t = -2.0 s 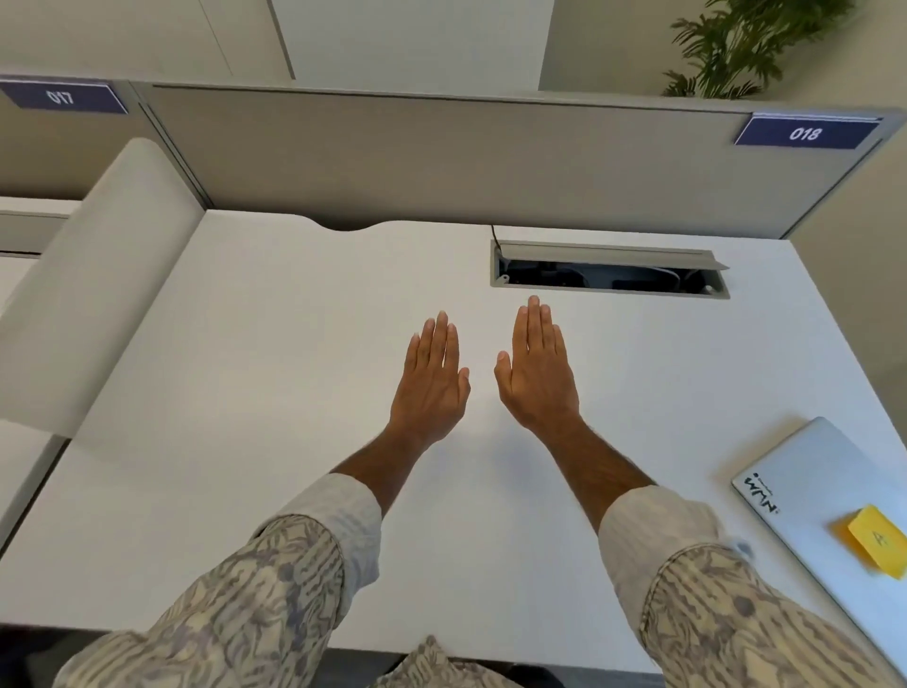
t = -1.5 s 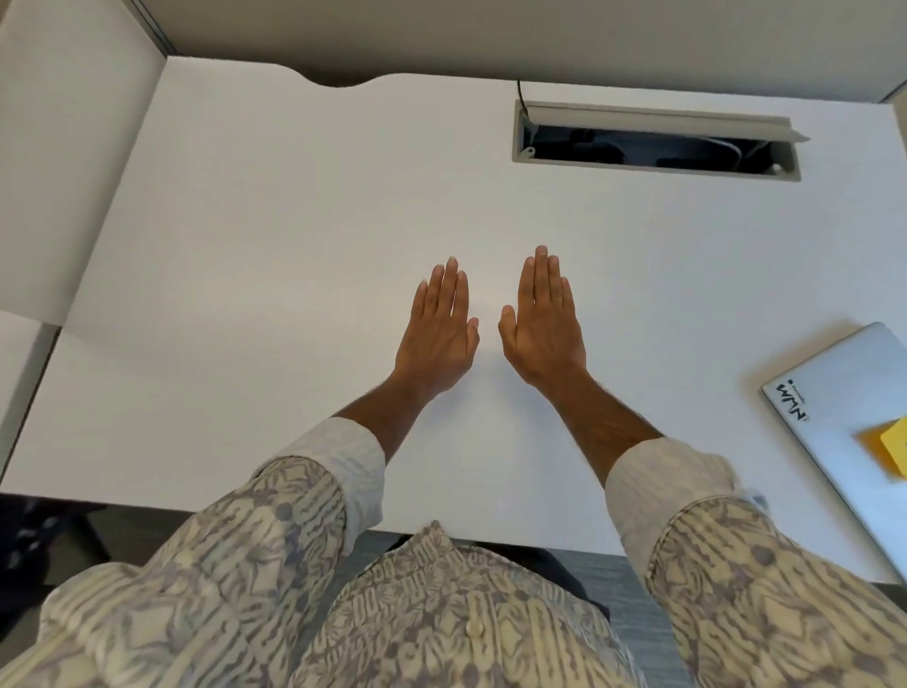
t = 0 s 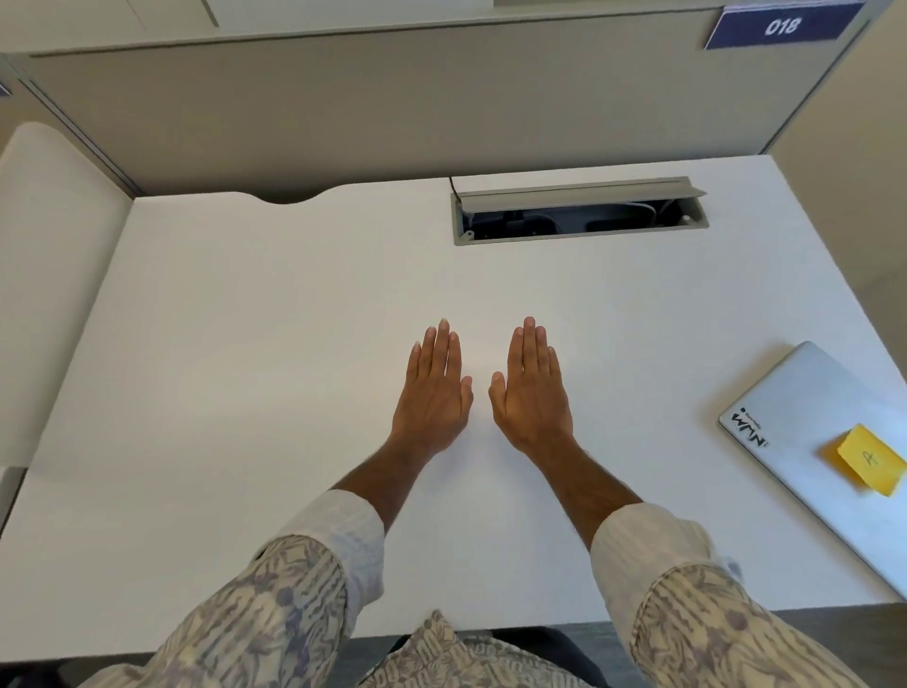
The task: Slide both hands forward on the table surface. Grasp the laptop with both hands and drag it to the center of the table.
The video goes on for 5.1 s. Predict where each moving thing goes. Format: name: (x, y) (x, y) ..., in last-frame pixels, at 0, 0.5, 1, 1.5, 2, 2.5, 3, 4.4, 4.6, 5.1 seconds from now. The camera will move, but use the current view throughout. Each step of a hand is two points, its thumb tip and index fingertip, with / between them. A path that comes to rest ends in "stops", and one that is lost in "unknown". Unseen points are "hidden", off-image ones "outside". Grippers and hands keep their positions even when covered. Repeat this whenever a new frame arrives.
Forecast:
left hand: (467, 376)/(451, 335) (542, 368)/(534, 327) (646, 382)/(639, 341) (733, 402)/(731, 360) (792, 409)/(796, 367) (806, 406)/(794, 364) (818, 413)/(786, 367) (817, 402)/(811, 352) (820, 398)/(813, 347) (806, 382)/(798, 331)
right hand: (499, 376)/(524, 335) (584, 380)/(617, 344) (690, 410)/(734, 383) (783, 442)/(836, 424) (896, 506)/outside outside outside outside outside outside

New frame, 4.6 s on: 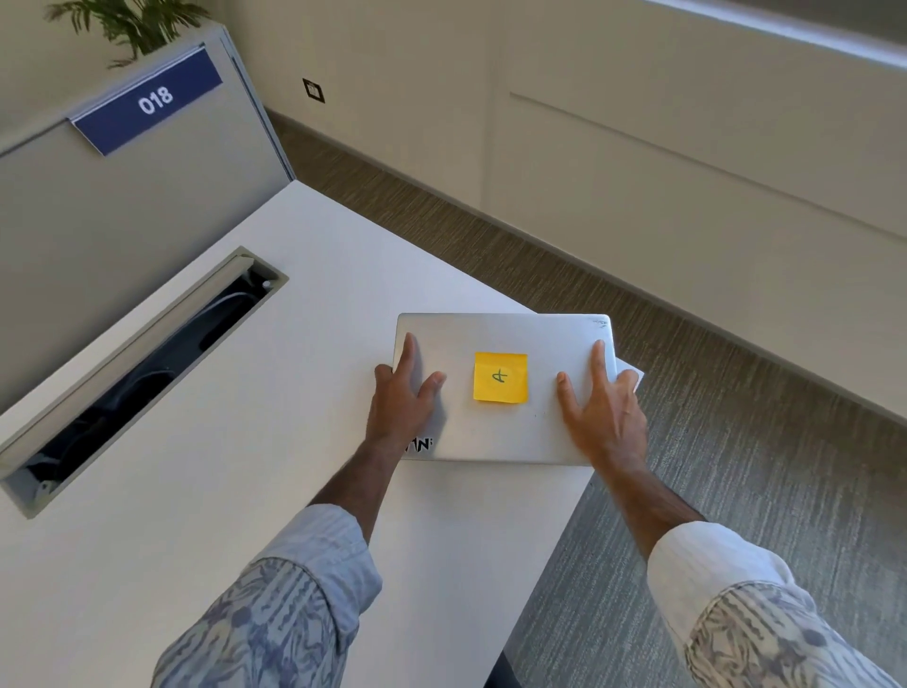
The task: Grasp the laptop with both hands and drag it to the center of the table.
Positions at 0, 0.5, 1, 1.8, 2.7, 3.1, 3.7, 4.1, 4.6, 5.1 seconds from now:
silver laptop with yellow sticky note: (503, 386) (485, 386) (424, 406) (269, 480) (131, 582) (111, 608) (125, 640) stops
left hand: (440, 372)/(408, 335) (417, 376)/(382, 338) (349, 401)/(309, 365) (171, 499)/(117, 471) (5, 631)/outside outside outside stops
right hand: (563, 376)/(602, 346) (548, 376)/(587, 342) (486, 392)/(525, 354) (323, 451)/(364, 397) (178, 542)/(226, 472) (155, 572)/(205, 500) (163, 611)/(219, 544) stops

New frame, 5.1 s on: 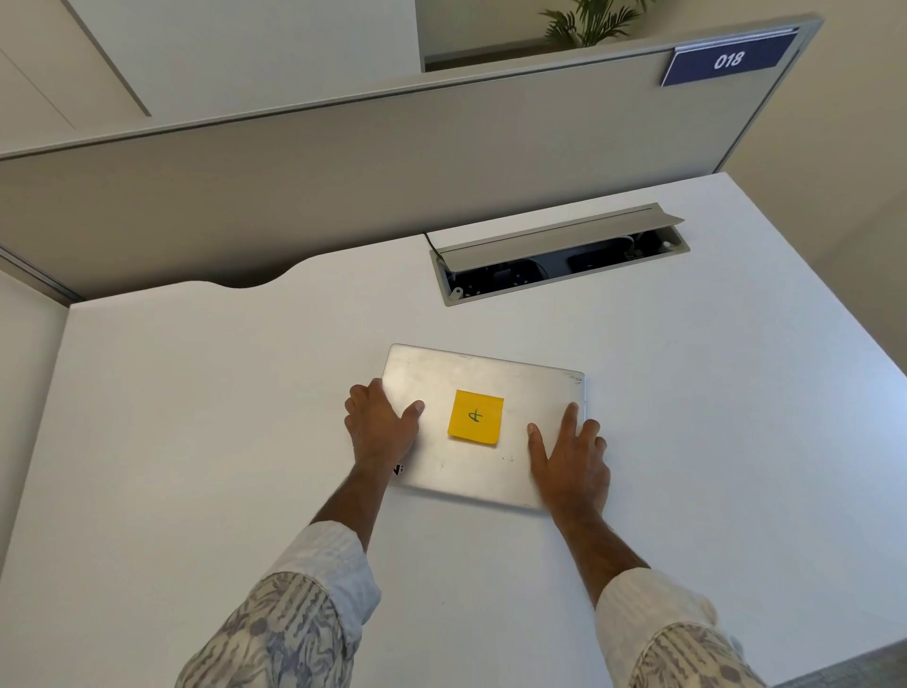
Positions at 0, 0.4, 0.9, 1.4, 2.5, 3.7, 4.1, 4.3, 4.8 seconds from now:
silver laptop with yellow sticky note: (479, 424) (480, 426) (481, 426) (480, 426) (463, 436) stops
left hand: (417, 403)/(383, 391) (417, 403)/(389, 400) (424, 399)/(384, 395) (429, 395)/(380, 389) (400, 429)/(353, 433) (400, 437)/(346, 442) stops
right hand: (535, 430)/(576, 413) (534, 429)/(577, 413) (536, 432)/(578, 411) (540, 430)/(577, 412) (521, 411)/(549, 379) (518, 416)/(544, 385) stops

